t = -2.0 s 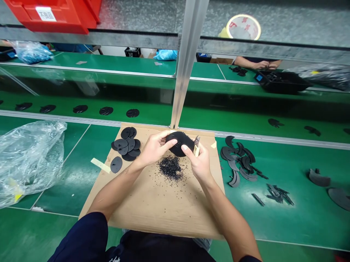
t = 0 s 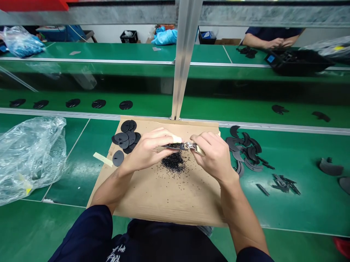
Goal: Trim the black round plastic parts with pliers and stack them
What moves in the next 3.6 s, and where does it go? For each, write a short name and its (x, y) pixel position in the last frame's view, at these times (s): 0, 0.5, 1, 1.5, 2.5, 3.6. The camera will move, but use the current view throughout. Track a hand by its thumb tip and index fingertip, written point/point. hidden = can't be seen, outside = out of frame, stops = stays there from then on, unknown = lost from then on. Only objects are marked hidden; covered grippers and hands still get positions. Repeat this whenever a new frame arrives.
small cutting pliers with pale handles: (194, 147) (194, 147) (193, 148) (194, 145) (199, 145) (203, 146)
black plastic disc with curved piece attached: (175, 147) (175, 148) (176, 150) (177, 147) (187, 147) (186, 150)
left hand: (179, 149)/(184, 142) (180, 150)/(184, 144) (181, 153)/(186, 146) (180, 146)/(183, 143) (180, 146)/(191, 141) (175, 147)/(184, 145)
right hand: (192, 142)/(191, 141) (191, 143)/(190, 142) (194, 142)/(192, 147) (200, 143)/(198, 145) (202, 139)/(195, 139) (205, 142)/(201, 143)

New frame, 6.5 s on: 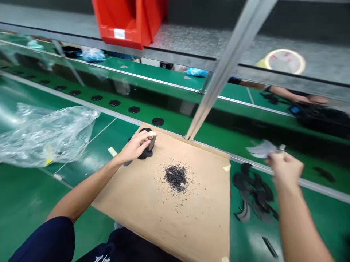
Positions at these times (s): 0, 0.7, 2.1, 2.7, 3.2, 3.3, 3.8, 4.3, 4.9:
small cutting pliers with pale handles: (282, 149) (212, 154) (211, 166) (207, 168) (210, 153) (198, 162) (217, 162) (208, 177) (204, 185)
black round plastic disc: (150, 142) (187, 141) (185, 154) (185, 156) (178, 143) (175, 140) (186, 151) (181, 177) (181, 181)
black crescent plastic piece: (262, 149) (199, 149) (200, 156) (197, 159) (187, 143) (180, 140) (194, 153) (175, 182) (177, 182)
left hand: (150, 139)/(157, 135) (188, 142)/(189, 129) (193, 158)/(201, 140) (192, 159)/(200, 148) (187, 144)/(190, 135) (187, 143)/(186, 135) (193, 156)/(197, 149) (190, 177)/(187, 172) (192, 175)/(190, 174)
right hand: (259, 139)/(265, 154) (203, 149)/(201, 154) (194, 156)/(194, 156) (194, 159)/(191, 157) (198, 150)/(197, 148) (188, 166)/(191, 155) (201, 158)/(208, 151) (193, 172)/(196, 170) (197, 173)/(195, 178)

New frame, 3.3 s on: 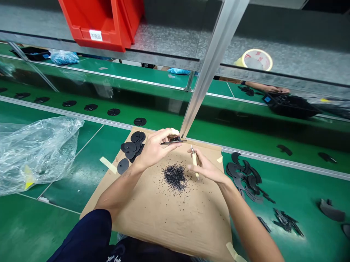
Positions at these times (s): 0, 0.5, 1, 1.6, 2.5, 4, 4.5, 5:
small cutting pliers with pale handles: (194, 159) (213, 157) (207, 173) (204, 181) (207, 160) (214, 163) (206, 165) (205, 167)
black round plastic disc: (171, 141) (182, 151) (182, 178) (183, 181) (182, 157) (180, 160) (180, 165) (181, 167)
black crescent plastic piece: (177, 142) (192, 153) (178, 184) (180, 184) (191, 161) (189, 160) (191, 167) (191, 171)
left hand: (183, 143)/(181, 135) (191, 155)/(193, 147) (191, 176)/(187, 171) (193, 174)/(189, 173) (190, 162)/(195, 155) (189, 161)/(192, 156) (191, 169)/(195, 161) (191, 172)/(196, 164)
right hand: (186, 164)/(187, 153) (198, 156)/(203, 148) (192, 170)/(195, 168) (196, 170)/(195, 176) (205, 157)/(204, 154) (216, 158)/(216, 160) (207, 159)/(204, 159) (211, 159)/(209, 163)

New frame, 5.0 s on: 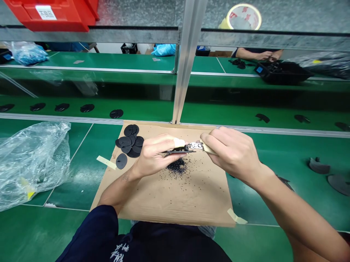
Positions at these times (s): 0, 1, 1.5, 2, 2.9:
small cutting pliers with pale handles: (201, 146) (203, 148) (216, 143) (203, 147) (205, 148)
black round plastic disc: (176, 151) (177, 143) (180, 147) (178, 151) (183, 155)
black crescent plastic piece: (186, 152) (187, 145) (194, 150) (194, 155) (196, 159)
left hand: (187, 154)/(190, 145) (184, 144)/(182, 134) (177, 144)/(189, 139) (182, 151)/(191, 142) (182, 152)/(193, 141)
right hand: (205, 138)/(204, 142) (197, 143)/(195, 143) (210, 140)/(205, 139) (208, 136)/(202, 138) (207, 138)/(202, 142)

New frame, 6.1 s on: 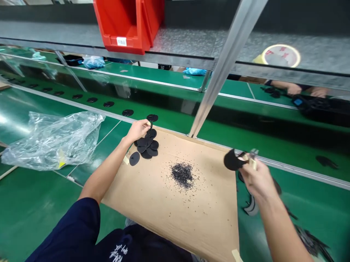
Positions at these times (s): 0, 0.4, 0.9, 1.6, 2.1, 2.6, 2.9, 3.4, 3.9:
small cutting pliers with pale handles: (253, 159) (203, 158) (207, 158) (213, 148) (212, 150) (216, 153) (214, 163) (213, 164) (218, 166)
black round plastic disc: (148, 128) (190, 144) (192, 142) (190, 142) (190, 142) (190, 146) (189, 151) (189, 154) (190, 155)
black crescent plastic piece: (234, 160) (195, 159) (200, 150) (200, 146) (200, 147) (201, 146) (202, 155) (201, 157) (204, 158)
left hand: (151, 127)/(150, 128) (185, 137)/(190, 136) (195, 144)/(190, 136) (193, 142)/(194, 130) (192, 142)/(194, 130) (193, 147)/(200, 139) (197, 155)/(204, 139) (194, 156)/(202, 146) (198, 162)/(205, 150)
right hand: (233, 156)/(239, 158) (193, 151)/(189, 149) (201, 143)/(196, 143) (197, 145)/(199, 143) (197, 145)/(199, 146) (198, 148)/(201, 143) (200, 155)/(198, 155) (199, 156)/(197, 157) (198, 158)/(200, 158)

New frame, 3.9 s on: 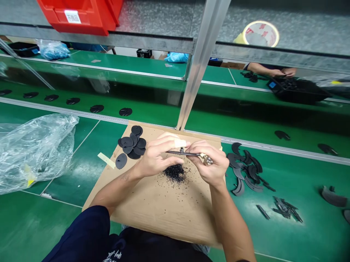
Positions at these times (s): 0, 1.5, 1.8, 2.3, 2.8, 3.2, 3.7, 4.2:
small cutting pliers with pale handles: (206, 159) (198, 151) (200, 154) (214, 161) (212, 152) (199, 150) (195, 151) (200, 149)
black round plastic disc: (176, 152) (175, 155) (176, 157) (182, 152) (181, 150) (179, 152) (177, 155) (183, 160)
black crescent plastic piece: (190, 154) (187, 158) (187, 157) (192, 157) (192, 153) (193, 156) (190, 158) (195, 162)
left hand: (185, 158)/(191, 144) (184, 158)/(186, 151) (185, 158)/(188, 153) (186, 154)/(188, 147) (177, 147)/(187, 146) (181, 153)/(186, 146) (177, 151)/(187, 147) (182, 156)/(193, 152)
right hand: (186, 153)/(187, 153) (207, 139)/(210, 151) (204, 148)/(202, 155) (202, 161)/(201, 157) (204, 146)/(200, 147) (205, 142)/(201, 147) (205, 141)/(203, 147) (212, 138)/(208, 147)

